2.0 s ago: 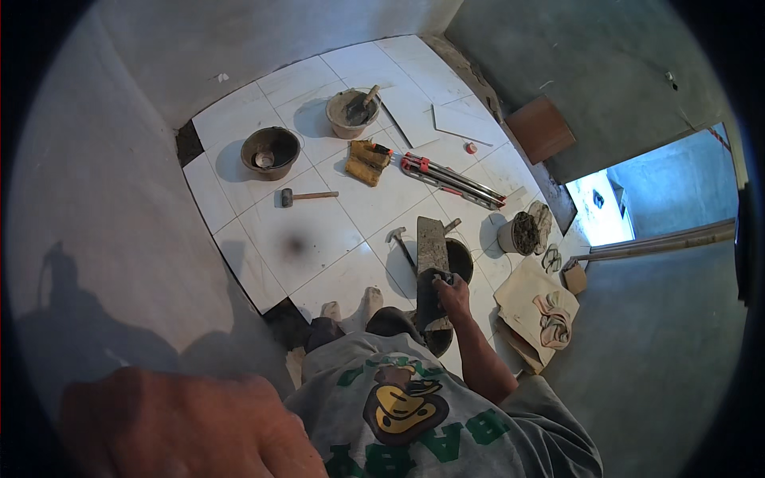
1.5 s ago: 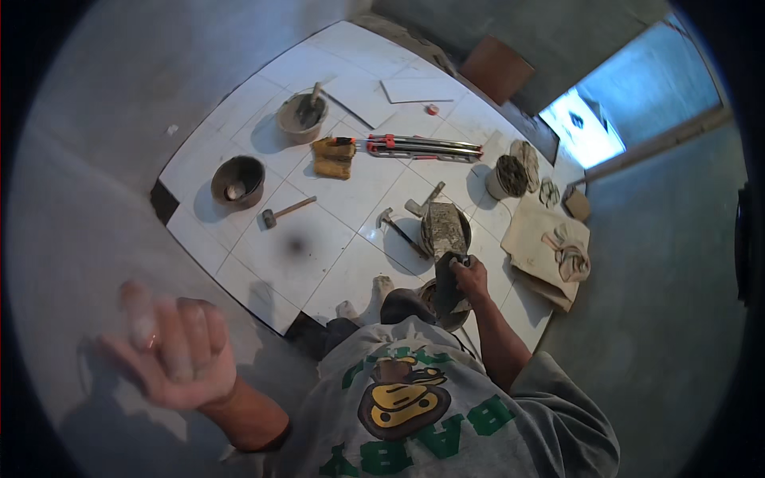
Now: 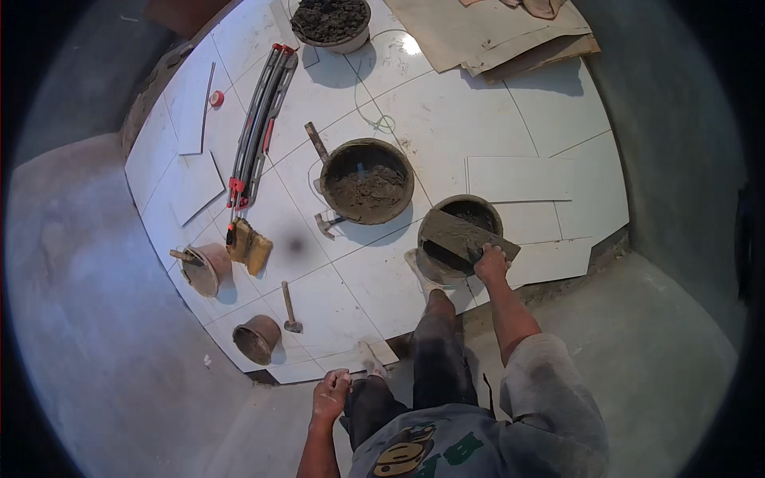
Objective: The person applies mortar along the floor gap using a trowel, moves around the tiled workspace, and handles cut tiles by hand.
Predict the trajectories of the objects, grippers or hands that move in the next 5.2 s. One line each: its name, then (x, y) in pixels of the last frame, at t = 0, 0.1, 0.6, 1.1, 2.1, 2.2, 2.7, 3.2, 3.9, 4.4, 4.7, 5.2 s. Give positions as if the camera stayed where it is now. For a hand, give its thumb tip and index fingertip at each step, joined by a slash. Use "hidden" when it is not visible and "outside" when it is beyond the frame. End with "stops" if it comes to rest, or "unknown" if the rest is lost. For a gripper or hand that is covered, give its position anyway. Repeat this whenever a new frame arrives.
left hand: (346, 377)/(346, 373) (343, 373)/(344, 369) (326, 351)/(328, 348) (250, 340)/(255, 338) (273, 330)/(275, 329) (287, 333)/(289, 331) (292, 348)/(295, 351) (266, 347)/(272, 351) (265, 338)/(272, 342) (255, 332)/(259, 330) (247, 321)/(257, 323) (186, 262)/(193, 265)
right hand: (482, 261)/(486, 250) (482, 261)/(488, 250) (457, 296)/(465, 287) (374, 351)/(383, 343) (391, 379)/(397, 363) (405, 380)/(411, 365) (429, 349)/(439, 340) (365, 374)/(374, 362) (326, 337)/(328, 318) (315, 251)/(325, 239) (285, 223)/(298, 213) (232, 223)/(247, 213)

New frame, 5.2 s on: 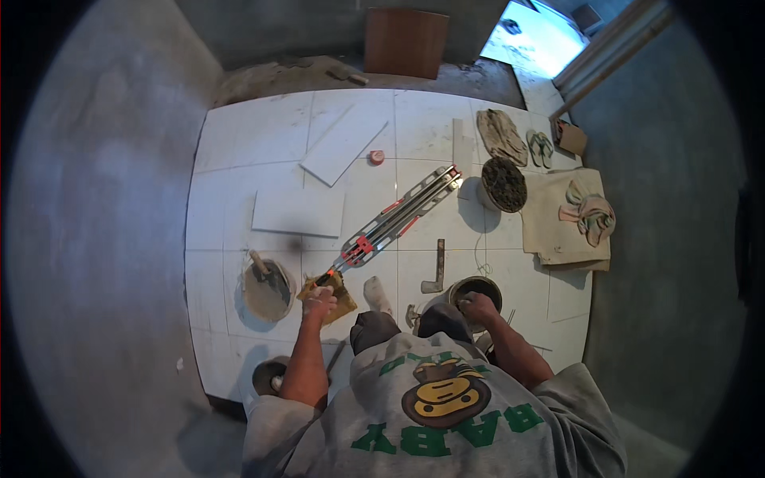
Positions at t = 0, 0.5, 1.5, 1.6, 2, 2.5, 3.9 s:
left hand: (329, 289)/(334, 296) (328, 314)/(329, 320) (321, 289)/(321, 293) (317, 283)/(317, 287) (325, 348)/(327, 350) (361, 413)/(360, 411) (428, 397)/(431, 400)
right hand: (462, 304)/(464, 301) (456, 303)/(459, 303) (449, 297)/(453, 295) (448, 289)/(452, 287) (435, 282)/(438, 283) (480, 362)/(484, 358) (555, 275)/(556, 272)

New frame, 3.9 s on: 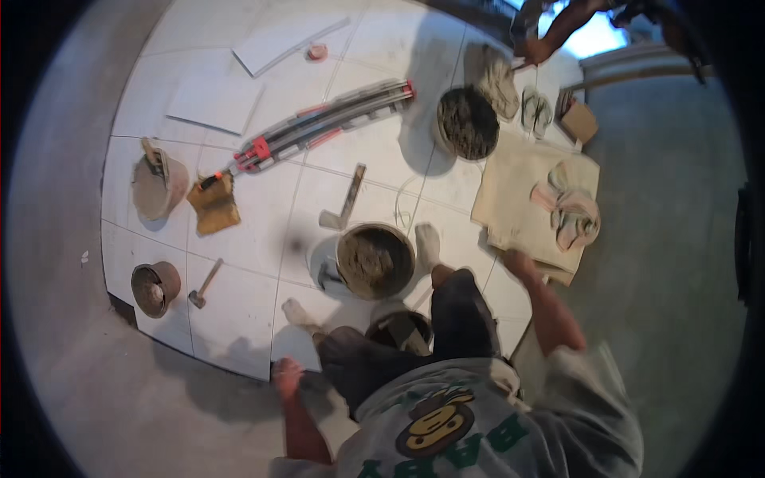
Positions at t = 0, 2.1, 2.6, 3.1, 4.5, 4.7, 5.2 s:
small hatchet with wooden handle: (349, 200) (572, 85) hidden hidden hidden hidden hidden
left hand: (287, 365)/(291, 368) (378, 330)/(373, 328) (338, 374)/(340, 375) (251, 471)/(250, 469) outside outside outside
right hand: (488, 262)/(491, 258) (565, 78)/(563, 84) (468, 165)/(468, 167) (465, 316)/(463, 309) (311, 380)/(315, 375) (299, 381)/(305, 378) (324, 376)/(328, 372)

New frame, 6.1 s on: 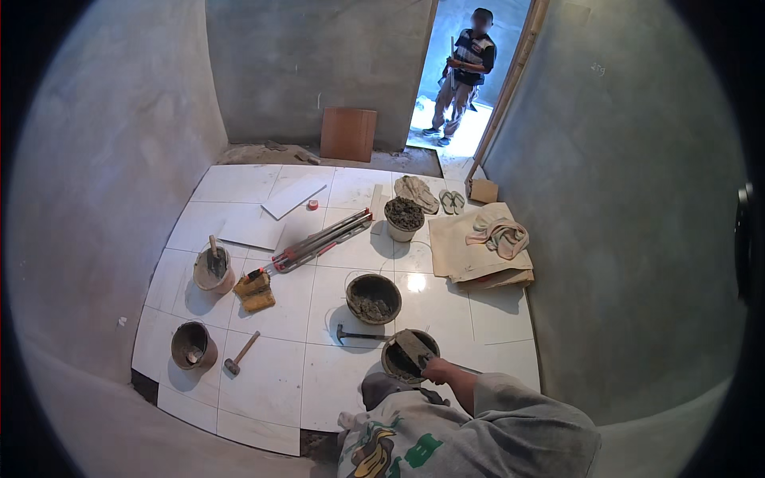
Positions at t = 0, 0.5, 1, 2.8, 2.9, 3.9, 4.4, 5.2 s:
left hand: outside (338, 465)/(331, 467) (323, 459)/(315, 464) (312, 461)/(307, 464) (310, 463)/(304, 465) (311, 443)/(310, 447) (284, 427)/(287, 430) (314, 405)/(318, 404)
right hand: (424, 377)/(431, 377) (426, 351)/(428, 352) (421, 408)/(416, 396) (402, 410)/(401, 403) (402, 412)/(401, 405) (400, 406)/(404, 401) (350, 351)/(356, 346) (434, 342)/(441, 345)

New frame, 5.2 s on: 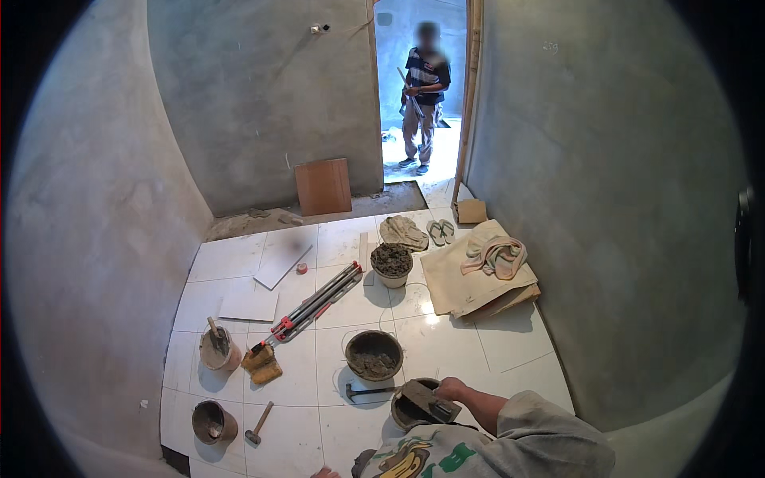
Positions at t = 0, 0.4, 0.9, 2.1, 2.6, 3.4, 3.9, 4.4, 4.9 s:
left hand: (324, 470)/(329, 468) (363, 406)/(360, 407) (364, 392)/(357, 391) (354, 466)/(343, 463) (364, 416)/(357, 412) (378, 475)/(374, 477) (348, 465)/(345, 469) (344, 464)/(337, 467) (317, 461)/(313, 465)
right hand: (431, 394)/(440, 394) (371, 409)/(370, 404) (363, 404)/(360, 399) (389, 404)/(394, 400) (403, 416)/(407, 412) (413, 391)/(417, 387) (413, 385)/(419, 381) (390, 375)/(397, 373) (327, 390)/(335, 386)

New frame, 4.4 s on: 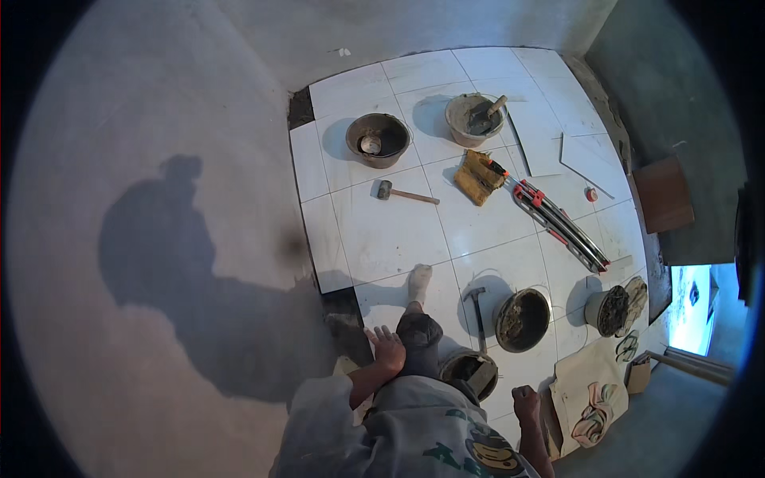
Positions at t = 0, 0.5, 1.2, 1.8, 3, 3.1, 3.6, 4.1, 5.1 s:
left hand: (398, 341)/(391, 331) (389, 296)/(382, 289) (409, 275)/(410, 259) (406, 230)/(394, 222) (463, 121)/(448, 118) (462, 117)/(450, 120) (512, 216)/(506, 221) (544, 271)/(539, 273) (539, 238)/(530, 245)
right hand: (515, 390)/(517, 393) (498, 328)/(501, 332) (524, 309)/(526, 316) (547, 311)/(550, 317) (554, 174)/(556, 180) (550, 170)/(554, 176) (566, 191)/(557, 190) (576, 179)/(571, 177) (519, 182)/(514, 189)

